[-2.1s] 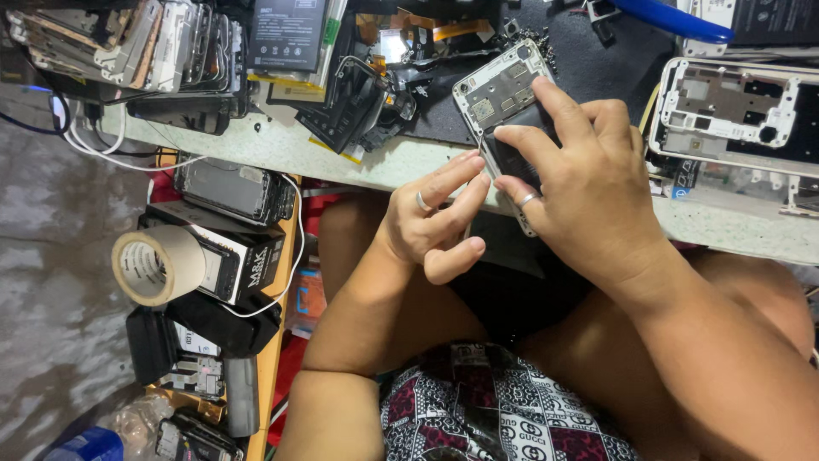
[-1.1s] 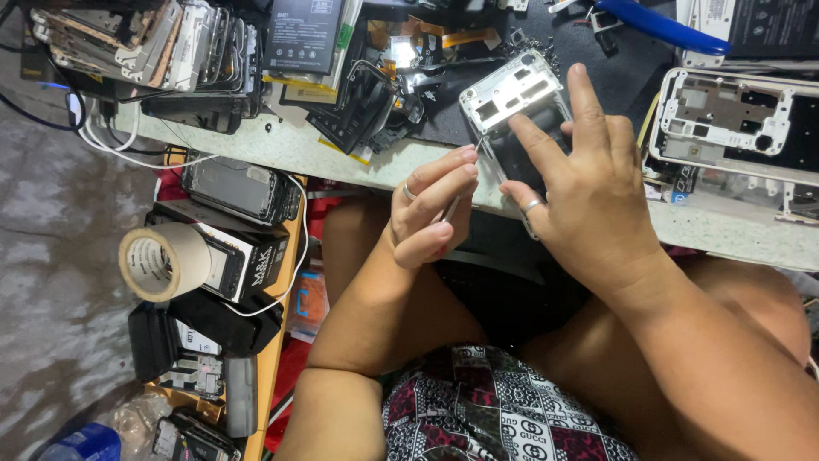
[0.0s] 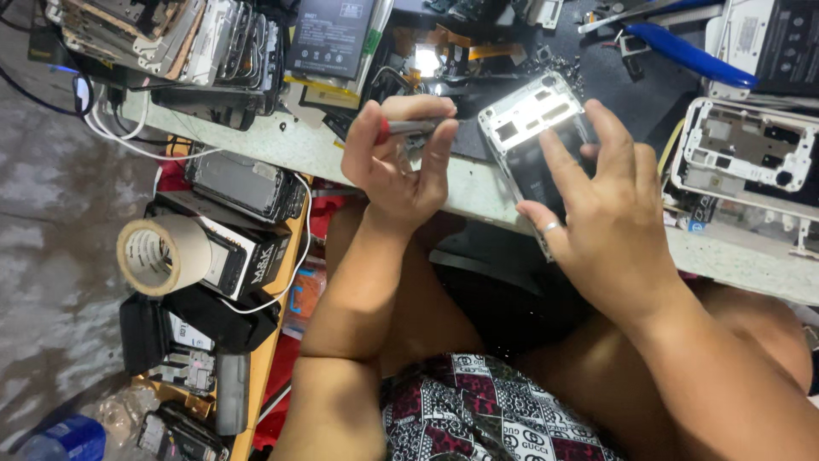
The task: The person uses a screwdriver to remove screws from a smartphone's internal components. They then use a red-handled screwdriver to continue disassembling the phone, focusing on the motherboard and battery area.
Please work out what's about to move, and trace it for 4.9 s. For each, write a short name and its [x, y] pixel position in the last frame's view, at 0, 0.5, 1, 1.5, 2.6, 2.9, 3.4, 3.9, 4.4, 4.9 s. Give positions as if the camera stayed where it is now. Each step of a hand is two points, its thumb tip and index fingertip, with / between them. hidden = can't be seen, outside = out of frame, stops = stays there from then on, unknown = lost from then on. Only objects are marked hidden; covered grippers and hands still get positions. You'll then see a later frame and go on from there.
opened smartphone with battery: [545, 154] [544, 144] [542, 133] [539, 132] [537, 137] [537, 139] [535, 150] [538, 173] [513, 130] [544, 157]
silver motherboard cover plate: [530, 110] [531, 108] [531, 107] [530, 111] [527, 115] [503, 84] [453, 66] [376, 68] [779, 148] [750, 136]
red-capped screwdriver: [409, 127] [456, 137] [511, 164] [534, 176] [490, 173] [419, 153] [350, 140] [272, 136] [683, 19] [538, 69]
left hand: [447, 126]/[361, 110] [466, 142]/[483, 130] [494, 170]/[495, 150] [503, 184]/[494, 171] [485, 167]/[483, 154] [470, 131]/[461, 126] [424, 119]/[411, 115] [360, 109]/[349, 111] [721, 110]/[695, 104] [510, 93]/[532, 39]
right hand: [524, 213]/[544, 137] [528, 210]/[544, 134] [529, 209]/[543, 139] [529, 202]/[543, 139] [530, 210]/[540, 141] [529, 208]/[539, 136] [528, 212]/[537, 141] [526, 223]/[527, 161] stops

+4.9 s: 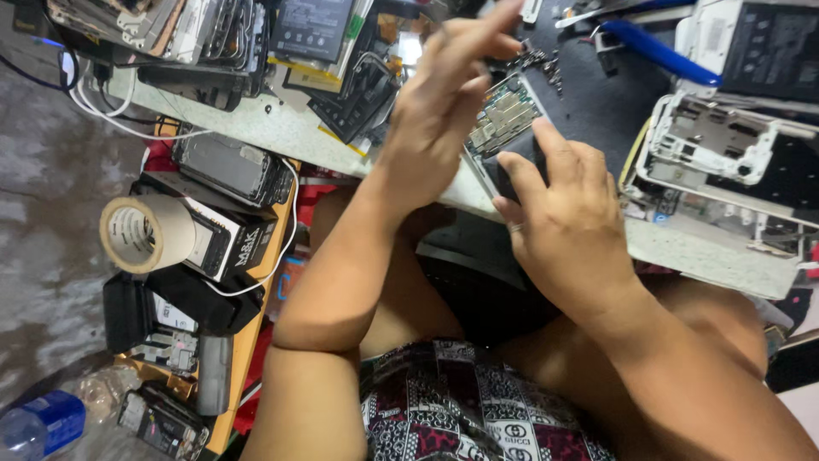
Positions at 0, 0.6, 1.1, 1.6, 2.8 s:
opened smartphone with battery: [518, 143] [514, 134] [513, 135] [517, 137] [532, 153]
red-capped screwdriver: [517, 53] [384, 94] [395, 119] [401, 121] [471, 79]
left hand: [485, 78]/[505, 22] [442, 112]/[345, 60] [442, 121]/[386, 102] [430, 120]/[391, 109] [462, 106]/[445, 99]
right hand: [498, 202]/[504, 152] [503, 210]/[495, 149] [502, 211]/[496, 150] [501, 213]/[497, 150] [488, 206]/[508, 210]

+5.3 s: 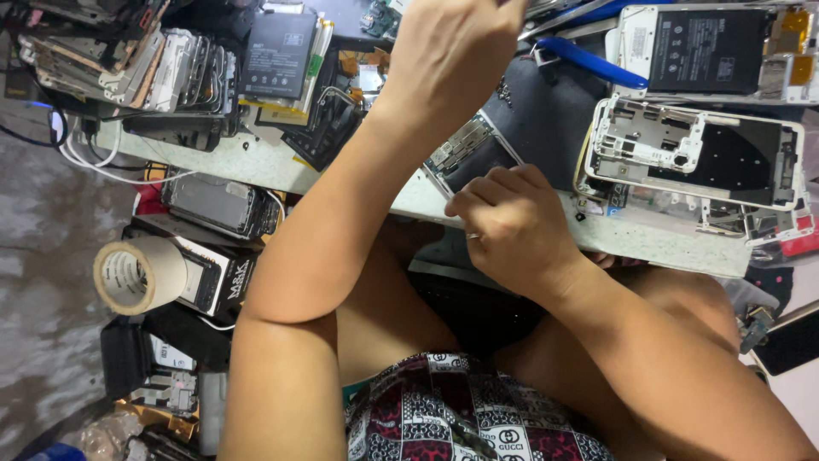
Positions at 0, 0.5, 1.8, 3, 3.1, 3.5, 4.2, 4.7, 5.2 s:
metal craft knife: hidden [429, 82] [427, 204] [445, 213] [445, 213] [447, 212] [453, 211] [438, 214] [429, 202]
left hand: [496, 10]/outside [472, 137]/[467, 89] [460, 173]/[455, 163] [466, 183]/[463, 163] [464, 184]/[463, 164] [464, 184]/[465, 162] [471, 179]/[468, 159] [465, 180]/[466, 166] [456, 168]/[453, 160]
right hand: [475, 220]/[458, 216] [482, 165]/[491, 133] [475, 233]/[471, 169] [484, 231]/[474, 166] [484, 229]/[474, 166] [483, 231]/[475, 166] [483, 233]/[477, 171] [483, 237]/[480, 169] [475, 226]/[489, 136]

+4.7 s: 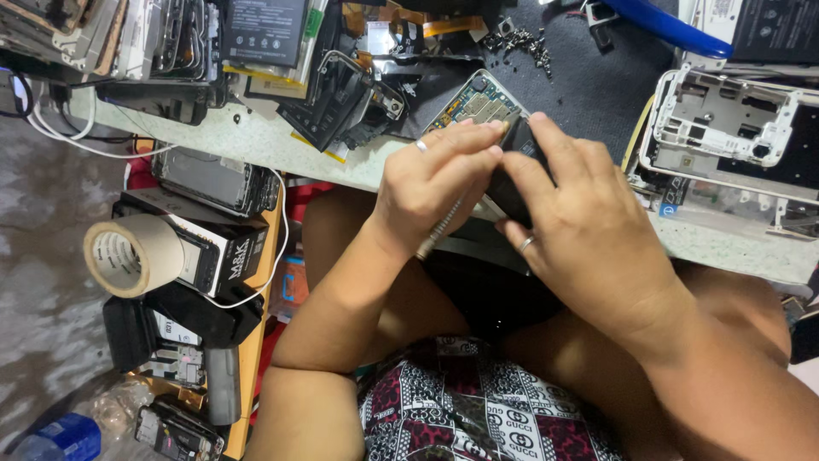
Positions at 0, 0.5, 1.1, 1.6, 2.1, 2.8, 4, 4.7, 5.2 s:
opened smartphone with battery: [509, 145] [504, 161] [499, 147] [501, 135] [509, 134] [509, 135] [505, 133] stops
metal craft knife: [458, 202] [449, 189] [392, 158] [405, 211] [418, 218] [415, 221] [420, 218] [419, 219] [414, 221]
left hand: [491, 163]/[494, 148] [481, 149]/[480, 141] [440, 135]/[426, 120] [434, 186]/[429, 179] [441, 191]/[441, 187] stops
right hand: [508, 229]/[510, 152] [498, 214]/[523, 111] [486, 209]/[506, 126] [484, 202]/[491, 131] [493, 202]/[490, 133] stops

